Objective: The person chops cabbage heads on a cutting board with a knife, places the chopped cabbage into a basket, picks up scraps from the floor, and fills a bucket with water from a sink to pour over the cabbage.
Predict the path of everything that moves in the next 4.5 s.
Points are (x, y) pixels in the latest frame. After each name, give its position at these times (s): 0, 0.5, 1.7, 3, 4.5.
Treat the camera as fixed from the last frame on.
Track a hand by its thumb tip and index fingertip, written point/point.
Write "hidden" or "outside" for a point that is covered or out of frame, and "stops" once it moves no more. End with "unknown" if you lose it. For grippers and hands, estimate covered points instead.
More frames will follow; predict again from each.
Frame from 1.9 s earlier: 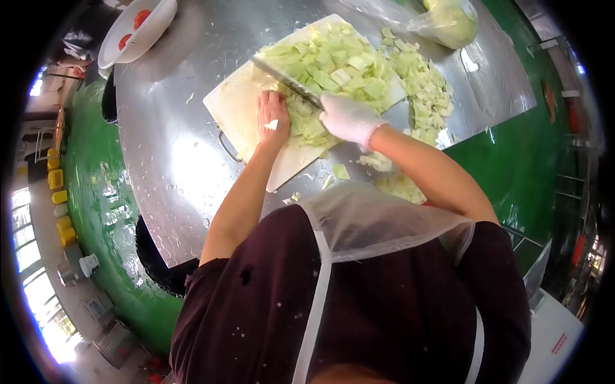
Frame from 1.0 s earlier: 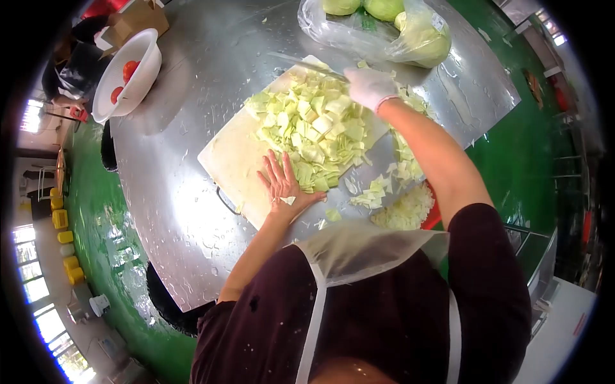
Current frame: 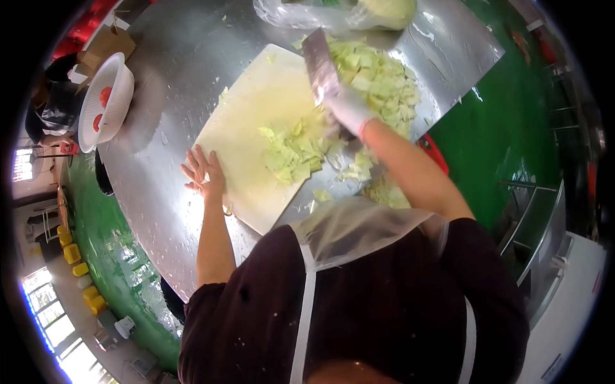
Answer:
steel cleaver: (321, 67) (283, 154) (402, 60) (460, 116) (454, 192)
pile of pale chopped cabbage: (360, 86) (374, 90) (364, 90) (387, 178) (387, 178)
right hand: (327, 102)/(328, 92) (314, 181)/(311, 179) (439, 90)/(432, 81) (476, 154)/(475, 140) (454, 226)/(461, 212)

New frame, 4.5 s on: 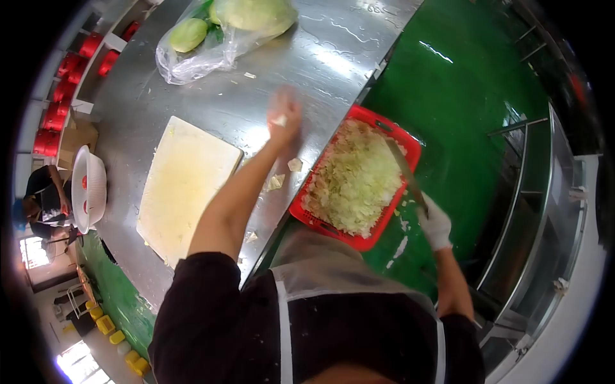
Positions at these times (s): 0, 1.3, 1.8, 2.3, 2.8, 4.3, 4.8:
steel cleaver: (406, 171) (394, 212) (412, 222) (404, 225) (411, 213) (323, 127) (318, 124)
pile of pale chopped cabbage: (354, 176) (354, 176) (354, 176) (354, 176) (361, 180) (334, 187) (334, 187)
clear plastic bag of cabbages: (225, 34) (225, 34) (225, 34) (225, 34) (225, 34) (219, 31) (227, 82)
left hand: (297, 102)/(292, 87) (326, 158)/(323, 131) (371, 125)/(383, 111) (338, 170)/(328, 154) (359, 191)/(362, 181) (237, 68)/(232, 48) (264, 129)/(264, 110)
right hand: (420, 209)/(422, 191) (389, 247)/(395, 236) (398, 255)/(404, 249) (390, 252)/(396, 246) (399, 244)/(405, 239) (323, 175)/(333, 167) (315, 162)/(325, 155)

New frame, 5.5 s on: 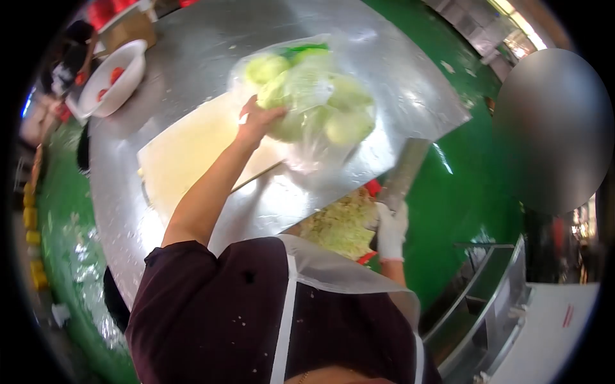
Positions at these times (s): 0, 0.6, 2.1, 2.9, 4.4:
steel cleaver: (406, 173) (282, 166) (198, 145) (170, 137) (209, 181)
green cabbage head: (283, 106) (185, 175) (172, 155) (180, 150) (211, 138)
left hand: (285, 108)/(270, 97) (183, 203)/(166, 188) (163, 151)/(159, 144) (168, 133)/(165, 130) (191, 137)/(181, 134)
right hand: (381, 205)/(391, 195) (300, 220)/(305, 204) (214, 199)/(225, 183) (183, 177)/(195, 173) (201, 196)/(212, 197)

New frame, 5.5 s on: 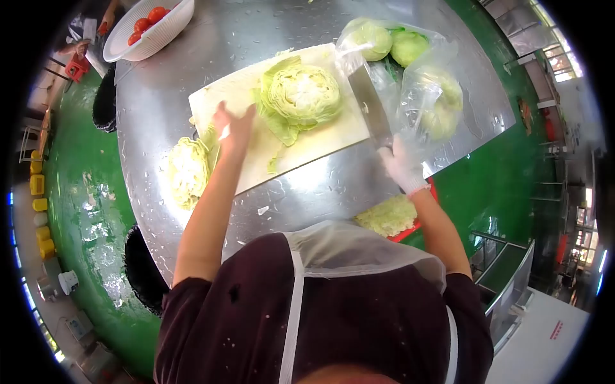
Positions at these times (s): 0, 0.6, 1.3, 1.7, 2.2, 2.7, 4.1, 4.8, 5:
steel cleaver: (370, 106) (426, 107) (363, 112) stops
green cabbage head: (301, 96) (311, 68) (293, 108) stops
green outer cabbage leaves: hidden hidden (284, 57) (303, 50) (306, 89) (288, 102) (297, 138) (264, 155) (264, 155)
left hand: (253, 106)/(220, 103) (293, 80)/(290, 61) (271, 76)/(259, 49) (287, 54)/(289, 44) (299, 97)/(302, 81) (285, 75)/(287, 69) (294, 165)/(292, 138) (267, 115)/(270, 90) (272, 140)/(269, 94)
right hand: (382, 148)/(389, 144) (418, 149)/(422, 147) (374, 155)/(381, 155) stops

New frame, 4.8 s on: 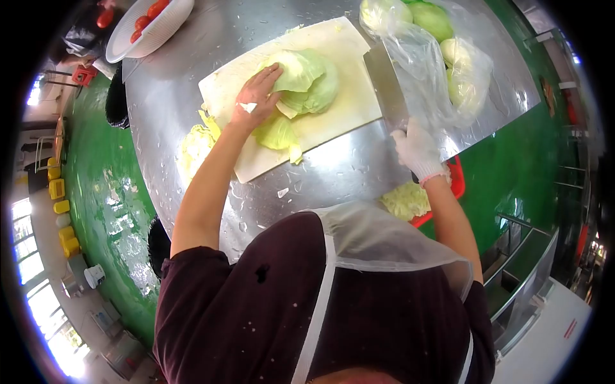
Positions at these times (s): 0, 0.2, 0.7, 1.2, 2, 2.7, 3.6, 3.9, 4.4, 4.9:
steel cleaver: (386, 86) (385, 89) (386, 88) (384, 88) (311, 101) (299, 112) (286, 109) (360, 75) (329, 94) (318, 88)
green outer cabbage leaves: (279, 130) (279, 130) (279, 130) (295, 133) (296, 125) (291, 123) (287, 127) (299, 123) (273, 116) (276, 121)
left hand: (281, 94)/(282, 67) (288, 119)/(281, 72) (278, 91)/(288, 68) (276, 153)/(294, 130) (293, 134)/(294, 123) (293, 133)/(293, 127) (288, 154)/(290, 132) (296, 145)/(324, 104) (303, 126)/(279, 100) (291, 125)/(281, 111)
right hand: (398, 131)/(406, 130) (397, 132)/(403, 130) (398, 131)/(405, 129) (398, 133)/(406, 131) (361, 131)/(374, 123) (350, 136)/(362, 127) (328, 134)/(340, 127) (376, 127)/(388, 127) (365, 137)/(378, 132) (351, 127)/(365, 123)

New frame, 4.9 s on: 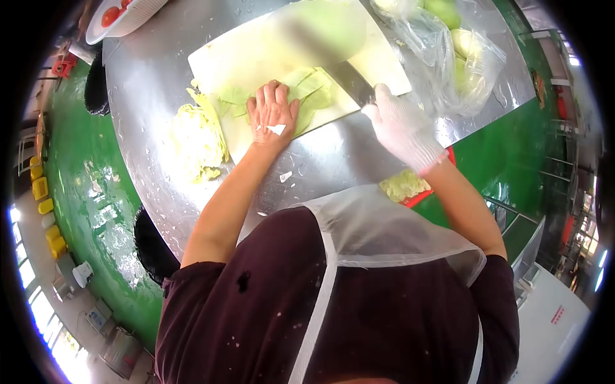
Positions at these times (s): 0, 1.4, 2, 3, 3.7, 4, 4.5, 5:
steel cleaver: (334, 65) (298, 89) (311, 80) (274, 94) (395, 88) (382, 91) (340, 116) (423, 139)
green outer cabbage leaves: (283, 98) (283, 102) (307, 83) (306, 78) (329, 74) (343, 74) (328, 78) (459, 91)
left hand: (296, 104)/(285, 88) (292, 121)/(283, 106) (266, 86)/(261, 78) (267, 107)/(263, 102) (345, 93)/(320, 50) (356, 97)/(343, 58) (336, 89)/(324, 66) (446, 111)/(459, 89)
right hand: (370, 109)/(383, 106) (345, 122)/(349, 116) (359, 119)/(365, 113) (321, 126)/(332, 117) (388, 122)/(389, 123) (381, 129)/(381, 130) (345, 152)/(345, 149) (421, 173)/(415, 162)

